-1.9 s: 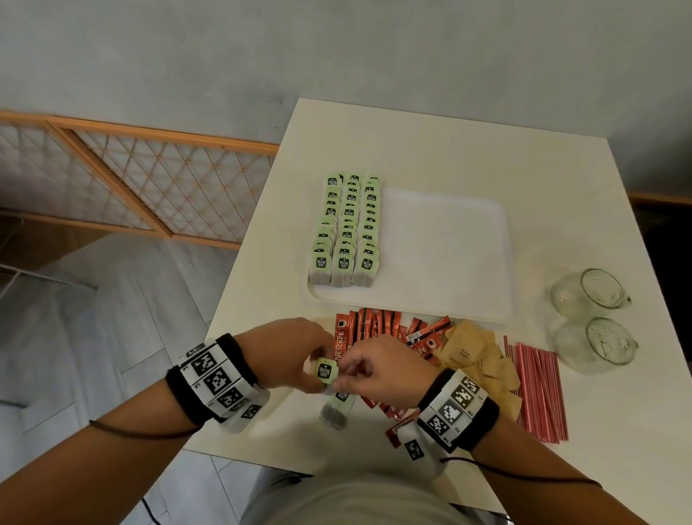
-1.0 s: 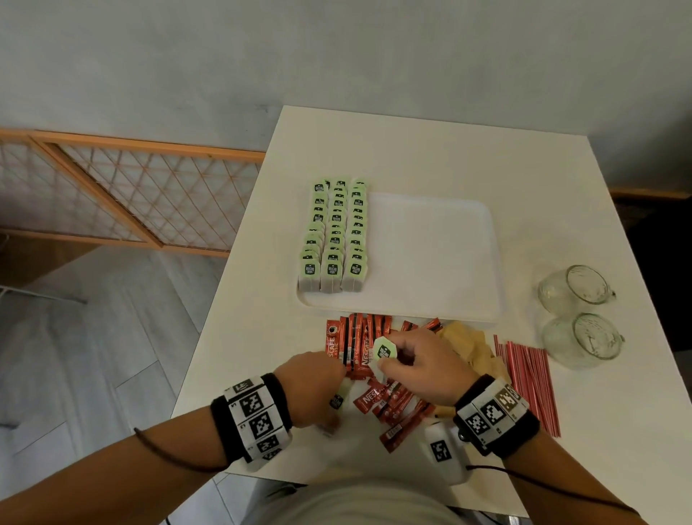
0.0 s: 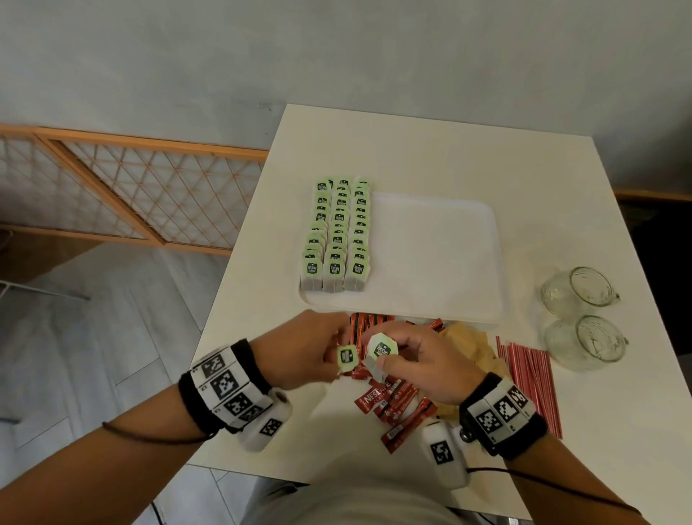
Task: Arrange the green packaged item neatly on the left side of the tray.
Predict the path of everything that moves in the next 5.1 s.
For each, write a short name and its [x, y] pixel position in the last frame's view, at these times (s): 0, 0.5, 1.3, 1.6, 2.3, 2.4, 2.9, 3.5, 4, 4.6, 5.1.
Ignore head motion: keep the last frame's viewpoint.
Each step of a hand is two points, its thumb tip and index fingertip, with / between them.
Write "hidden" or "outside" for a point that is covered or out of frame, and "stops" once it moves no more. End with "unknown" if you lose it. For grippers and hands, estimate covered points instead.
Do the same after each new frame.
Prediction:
green-tagged tea bag: [381, 352] [370, 321] [342, 268] [335, 287] stops
green-tagged tea bag: [346, 357] [352, 325] [306, 268] [308, 281] [313, 282] stops
left hand: [336, 366]/[342, 349] [359, 340]/[359, 319] [308, 281]/[305, 272] [316, 295]/[311, 281] [314, 291]/[310, 285] [315, 294]/[315, 293] [320, 294]/[312, 302] [332, 274]/[301, 259] [316, 259]/[299, 251] [312, 205]/[300, 214] [313, 184]/[323, 211]
right hand: [376, 359]/[368, 355] [369, 326]/[367, 331] [343, 268]/[352, 273] [337, 287]/[346, 289] [337, 293]/[335, 289] [335, 297]/[331, 294] [333, 294]/[325, 298] [366, 274]/[366, 273] [348, 276]/[344, 255] [348, 250]/[354, 240] [339, 228]/[355, 221]

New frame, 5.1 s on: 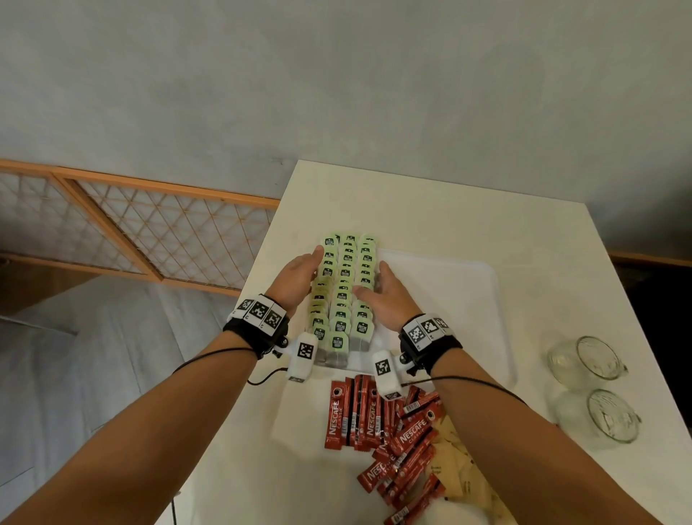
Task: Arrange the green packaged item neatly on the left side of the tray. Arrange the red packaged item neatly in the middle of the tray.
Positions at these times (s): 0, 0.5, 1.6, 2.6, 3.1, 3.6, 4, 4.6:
left hand: [324, 244]/[332, 269] [323, 246]/[327, 264] [339, 308]/[339, 285] [337, 323]/[314, 314] [326, 343]/[310, 320] [344, 340]/[328, 328] [395, 403]/[357, 398] [389, 409]/[371, 415]
right hand: [346, 287]/[361, 278] [347, 269]/[361, 255] [420, 351]/[416, 338] [372, 334]/[375, 305] [361, 342]/[364, 310] [382, 343]/[375, 318] [418, 407]/[403, 389] [414, 423]/[404, 417]

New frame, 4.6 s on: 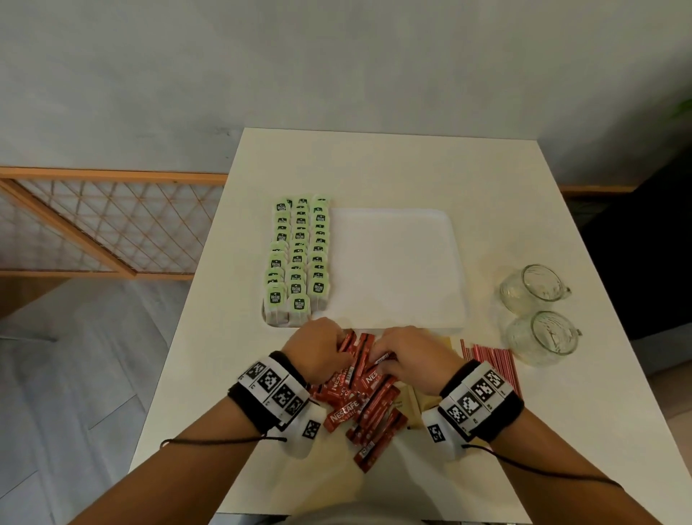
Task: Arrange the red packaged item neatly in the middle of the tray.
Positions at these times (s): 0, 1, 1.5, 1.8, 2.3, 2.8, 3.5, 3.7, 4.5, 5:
red Nescafe sachet: hidden [374, 323] [387, 316] [382, 331] [375, 312] [370, 282] [357, 247] [356, 234] [351, 216] [351, 215]
red Nescafe sachet: [346, 341] [352, 294] [358, 315] [350, 318] [330, 305] [336, 287] [321, 240] [317, 229] [320, 238] [328, 238]
red Nescafe sachet: [343, 342] [348, 296] [355, 316] [346, 320] [325, 305] [331, 285] [315, 240] [312, 229] stops
left hand: [351, 357]/[333, 364] [375, 295]/[369, 311] [380, 308]/[367, 338] [373, 319]/[376, 340] [353, 309]/[353, 320] [363, 289]/[359, 294] [341, 242]/[343, 251] [338, 227]/[338, 238] [325, 229]/[330, 221] [330, 225]/[333, 235]
right hand: [374, 366]/[366, 362] [380, 315]/[380, 314] [391, 305]/[390, 305] [394, 305]/[389, 318] [390, 312]/[384, 304] [369, 290]/[359, 296] [380, 243]/[376, 254] [378, 234]/[371, 236] [369, 214]/[372, 224] [366, 211]/[372, 225]

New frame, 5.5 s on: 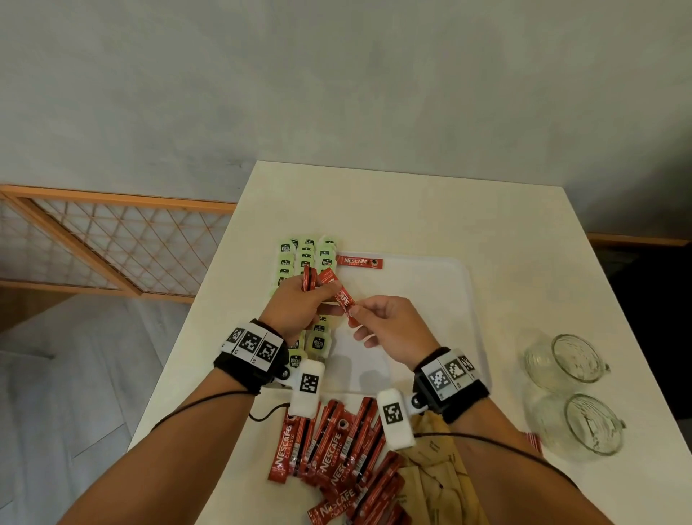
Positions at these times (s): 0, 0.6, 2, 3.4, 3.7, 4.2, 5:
red Nescafe sachet: [342, 297] [361, 268] stops
red Nescafe sachet: [309, 281] [307, 282] [324, 297] [360, 279] [360, 278] [361, 274] [361, 271]
left hand: [338, 281]/[338, 290] [332, 285]/[334, 288] [329, 298]/[338, 290] [333, 277]/[336, 273] [342, 275]/[342, 270] [339, 271]/[344, 269] [342, 265]/[344, 265]
right hand: [355, 309]/[348, 312] [391, 270]/[384, 272] [378, 264]/[379, 274] [379, 278]/[377, 273] [381, 274]/[379, 272] [379, 270]/[376, 267] [380, 268]/[391, 268]

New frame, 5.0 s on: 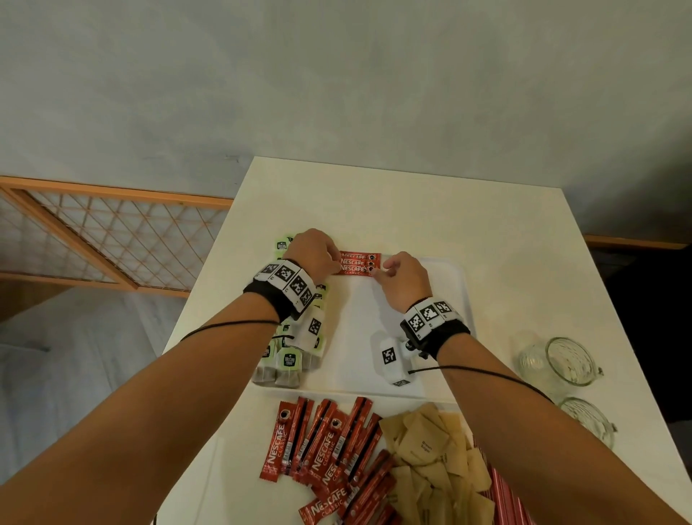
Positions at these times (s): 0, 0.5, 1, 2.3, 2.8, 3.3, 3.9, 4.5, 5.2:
red Nescafe sachet: hidden hidden hidden hidden hidden hidden [374, 375] [359, 370] [366, 298]
red Nescafe sachet: hidden hidden hidden [356, 410] [360, 402] [357, 394] [344, 385] [326, 343] [309, 316]
red Nescafe sachet: hidden hidden hidden hidden hidden hidden [336, 394] [317, 351] [301, 322]
left hand: [338, 265]/[339, 265] [352, 342]/[343, 339] [341, 428]/[316, 412] [353, 421]/[352, 412] [367, 414]/[351, 425] [366, 402]/[348, 417] [370, 412]/[346, 410] [351, 355]/[347, 364] [323, 320]/[320, 332]
right hand: [375, 268]/[387, 268] [360, 349]/[361, 353] [362, 479]/[350, 460] [361, 438]/[358, 416] [359, 456]/[353, 435] [361, 439]/[355, 431] [372, 390]/[377, 403] [365, 373]/[359, 382] [399, 304]/[390, 303]

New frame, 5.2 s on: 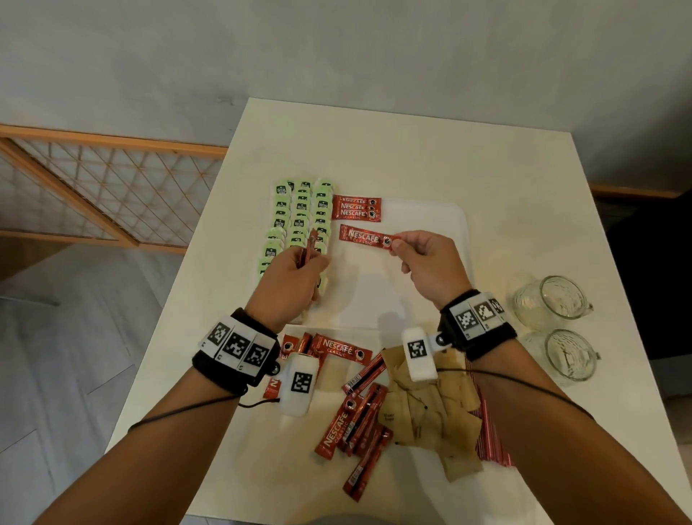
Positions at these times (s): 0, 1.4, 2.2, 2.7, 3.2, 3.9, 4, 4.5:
red Nescafe sachet: [367, 238] [353, 222] stops
red Nescafe sachet: [311, 251] [330, 253] [352, 239] [354, 233] stops
red Nescafe sachet: [304, 258] [320, 243] [318, 220] [330, 201] [342, 201] [342, 207] [347, 211] [350, 212]
left hand: [325, 256]/[323, 268] [326, 243]/[331, 252] [327, 235]/[323, 236] [333, 215]/[323, 227] [336, 218]/[330, 217] [344, 215]/[333, 223] [344, 219]/[336, 226] [339, 208]/[340, 211]
right hand: [399, 242]/[391, 242] [370, 208]/[379, 209] [376, 237]/[374, 225] [375, 234]/[375, 230] [371, 225]/[372, 221] [375, 212]/[379, 208] [369, 206]/[367, 202] [373, 221]/[368, 227]

